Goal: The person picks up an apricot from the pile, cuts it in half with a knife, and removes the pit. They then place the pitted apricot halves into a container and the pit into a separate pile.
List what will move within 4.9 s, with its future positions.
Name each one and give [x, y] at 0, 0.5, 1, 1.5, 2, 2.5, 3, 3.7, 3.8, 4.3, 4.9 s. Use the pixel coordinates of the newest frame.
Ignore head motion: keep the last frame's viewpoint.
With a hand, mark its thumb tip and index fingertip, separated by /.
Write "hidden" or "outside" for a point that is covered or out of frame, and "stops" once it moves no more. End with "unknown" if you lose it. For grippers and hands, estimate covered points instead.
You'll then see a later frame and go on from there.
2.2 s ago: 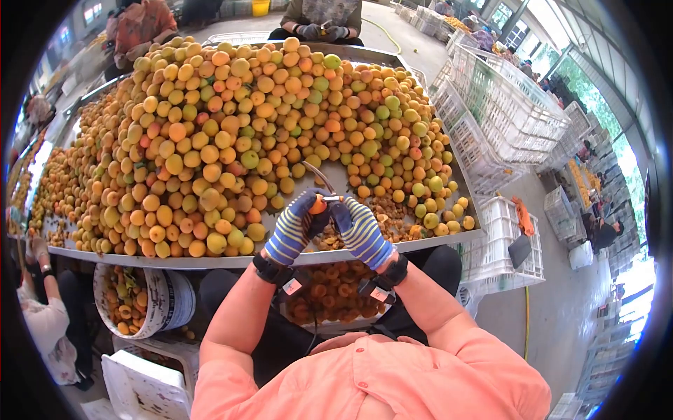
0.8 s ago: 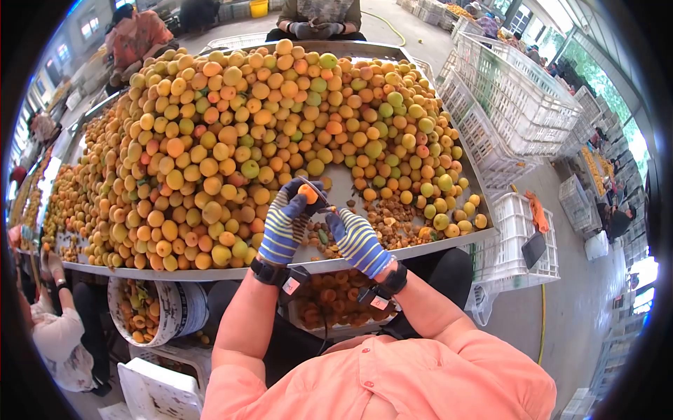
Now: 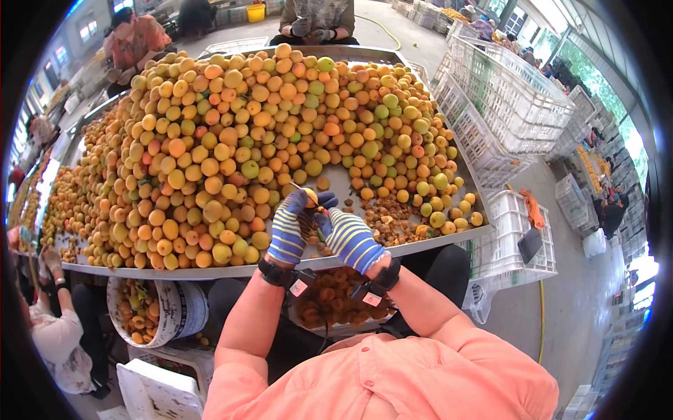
curved knife with red handle: [318, 207] [321, 203] [320, 210] [318, 221] [337, 187] [340, 193] [340, 197] [329, 206] [329, 207] [357, 273] [369, 229]
orange apricot: [309, 197] [307, 197] [308, 199] [295, 198] [325, 208] [333, 211] [324, 219] [323, 221] [325, 230] [357, 288] hidden
yellow-orange apricot: hidden hidden hidden hidden hidden hidden hidden hidden hidden [251, 184] [307, 194]
left hand: [298, 191]/[316, 192] [306, 195]/[310, 192] [301, 196]/[306, 196] [287, 192]/[298, 195] [332, 216]/[325, 191] [328, 211]/[323, 207] [307, 201]/[313, 205] [316, 214]/[315, 197] [317, 213]/[315, 197] [276, 189]/[260, 182] [291, 188]/[308, 180]
right hand: [321, 220]/[330, 219] [320, 215]/[330, 219] [319, 221]/[330, 225] [320, 233]/[332, 236] [332, 202]/[335, 206] [340, 205]/[334, 215] [335, 212]/[331, 222] [328, 220]/[328, 227] [323, 223]/[328, 225] [355, 289]/[360, 283] [370, 238]/[367, 239]

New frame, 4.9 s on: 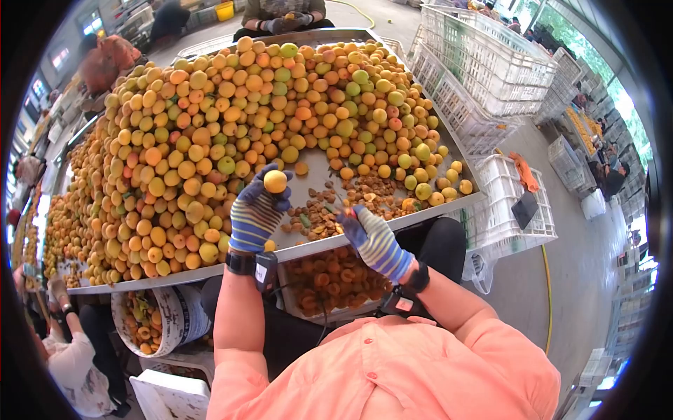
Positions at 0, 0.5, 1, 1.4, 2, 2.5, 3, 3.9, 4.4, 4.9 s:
curved knife with red handle: [345, 209] [304, 190] [309, 195] [297, 189] [286, 195] [296, 202] [297, 198] [301, 195] [294, 197] [291, 190]
yellow-orange apricot: [276, 182] [291, 199] [300, 205] [289, 200] [270, 192] [278, 194] stops
left hand: [258, 177]/[275, 167] [275, 183]/[296, 194] [300, 200]/[293, 189] [277, 183]/[292, 195] [245, 177]/[276, 191] [265, 175]/[284, 192] [274, 185]/[283, 180] [269, 181]/[280, 177] [275, 183]/[277, 179] [269, 185]/[283, 182]
right hand: [347, 218]/[344, 219] [308, 204]/[308, 207] [309, 208]/[311, 209] [307, 189]/[313, 214] [291, 204]/[289, 217] [298, 211]/[302, 213] [296, 209]/[306, 208] [302, 198]/[312, 206] [294, 206]/[301, 209] [292, 200]/[296, 202]

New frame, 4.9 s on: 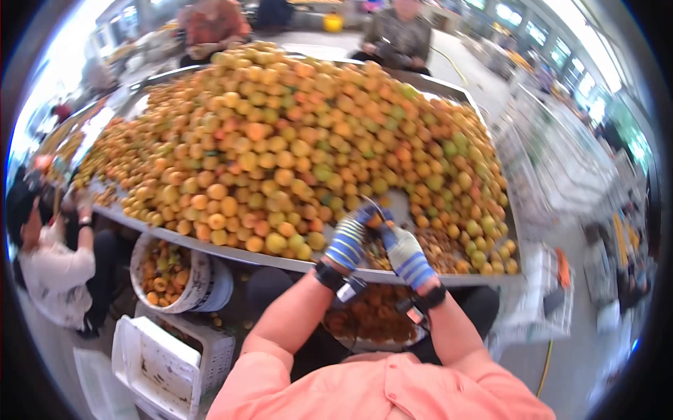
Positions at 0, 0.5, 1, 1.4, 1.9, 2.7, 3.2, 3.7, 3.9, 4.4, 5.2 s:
curved knife with red handle: [384, 219] [399, 229] [396, 233] [394, 234] [389, 241] [385, 243] [398, 243] [410, 225] [412, 222] [400, 219] [447, 186]
yellow-orange apricot: [373, 218] [384, 215] [383, 220] [375, 218] [379, 227] [378, 232] [395, 228] [394, 231] [400, 231] [387, 232] [384, 241]
left hand: [369, 207]/[380, 210] [388, 220]/[391, 206] [392, 227]/[387, 207] [385, 218]/[370, 199] [374, 218]/[381, 217] [373, 219]/[378, 218] [386, 227]/[394, 221] [388, 233]/[392, 224] [394, 234]/[399, 225] [379, 223]/[387, 214] [369, 211]/[388, 234]
right hand: [384, 228]/[381, 231] [399, 241]/[402, 241] [396, 244]/[403, 248] [391, 244]/[397, 245] [388, 248]/[397, 252] [383, 248]/[388, 257] [400, 246]/[399, 268] [399, 237]/[409, 237] [399, 232]/[413, 231] [393, 236]/[394, 231] [431, 184]/[427, 203]

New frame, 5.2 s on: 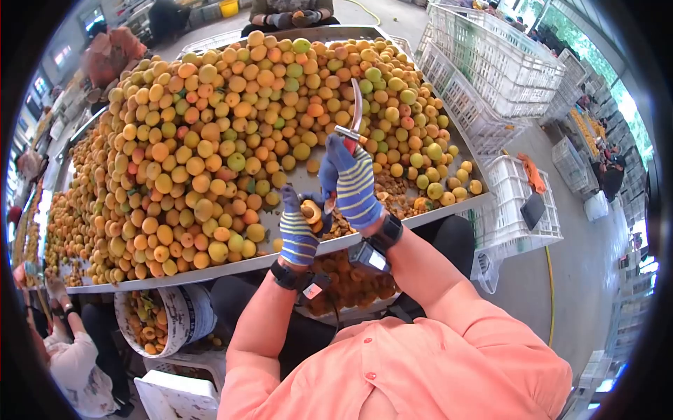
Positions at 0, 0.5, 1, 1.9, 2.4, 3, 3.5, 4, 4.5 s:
curved knife with red handle: [352, 131] [325, 136] [321, 140] [316, 174] [343, 186] [377, 196] [394, 229] [345, 212] [327, 199]
yellow-orange apricot: [311, 213] [311, 215] [298, 206] [336, 269] hidden hidden hidden hidden hidden
yellow apricot: hidden hidden hidden hidden hidden hidden [201, 188] [231, 209] [311, 211]
left hand: [284, 188]/[314, 203] [283, 186]/[313, 195] [277, 183]/[297, 185] [351, 245]/[351, 262] [339, 263]/[343, 255] [329, 277]/[328, 281] [212, 208]/[205, 196] [217, 207]/[230, 196] [293, 210]/[311, 196]
right hand: [331, 136]/[335, 159] [313, 139]/[305, 161] [308, 138]/[314, 159] [313, 186]/[323, 177] [336, 196]/[345, 190] [379, 211]/[377, 212] [392, 240]/[400, 231] [352, 232]/[347, 229] [331, 215]/[335, 214]

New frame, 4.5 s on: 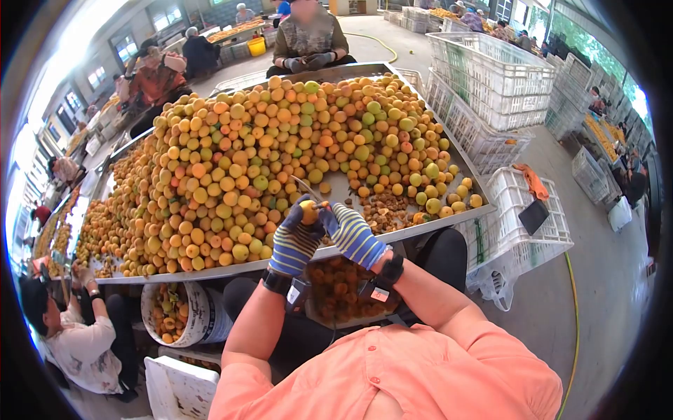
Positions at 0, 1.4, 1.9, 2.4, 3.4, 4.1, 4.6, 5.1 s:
curved knife with red handle: [320, 202] [313, 201] [316, 207] [318, 207] [321, 210] [318, 207] [324, 209] [329, 188]
yellow apricot: [308, 211] [295, 197] [302, 201] [304, 203] [307, 202] [301, 199] [287, 197] [313, 209]
left hand: [294, 209]/[309, 200] [284, 193]/[292, 186] [298, 196]/[297, 186] [303, 198]/[302, 185] [295, 194]/[314, 195] [308, 192]/[306, 186] [287, 195]/[290, 191] [308, 207]/[312, 195]
right hand: [321, 212]/[328, 215] [315, 210]/[315, 213] [316, 216]/[327, 219] [318, 218]/[327, 219] [321, 218]/[329, 216] [315, 220]/[318, 225] [320, 214]/[325, 216] [323, 200]/[335, 197]

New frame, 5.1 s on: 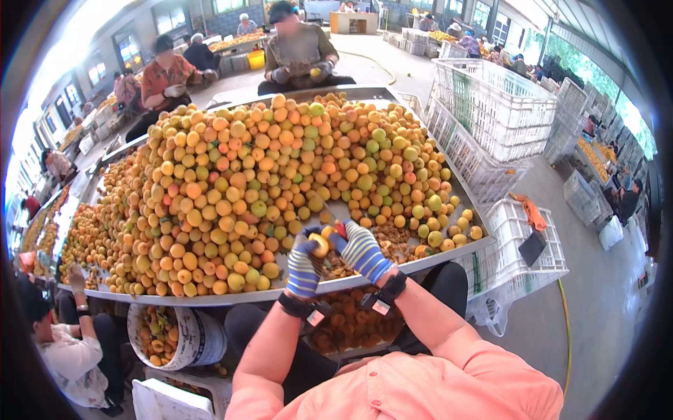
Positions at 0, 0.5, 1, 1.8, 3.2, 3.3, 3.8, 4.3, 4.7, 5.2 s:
curved knife with red handle: [336, 223] [328, 232] [360, 194] [365, 204] [376, 195] [371, 198] [366, 201] [371, 207] [330, 244] [334, 280]
yellow apricot: [319, 244] [315, 242] [333, 262] [336, 268] [338, 261] [339, 261] [338, 264] [337, 264] [334, 265] [336, 289]
left hand: [313, 242]/[317, 228] [306, 234]/[318, 229] [312, 233]/[342, 255] [321, 233]/[342, 250] [320, 235]/[343, 252] [321, 236]/[344, 253] [323, 238]/[339, 256] [318, 235]/[342, 252] [307, 230]/[332, 240] [350, 292]/[353, 271]
right hand: [330, 235]/[341, 233] [325, 247]/[333, 241] [343, 201]/[340, 214] [354, 207]/[349, 225] [359, 194]/[358, 212] [355, 198]/[354, 215] [352, 199]/[344, 214] [360, 198]/[365, 223] [334, 249]/[340, 240] [343, 280]/[333, 269]

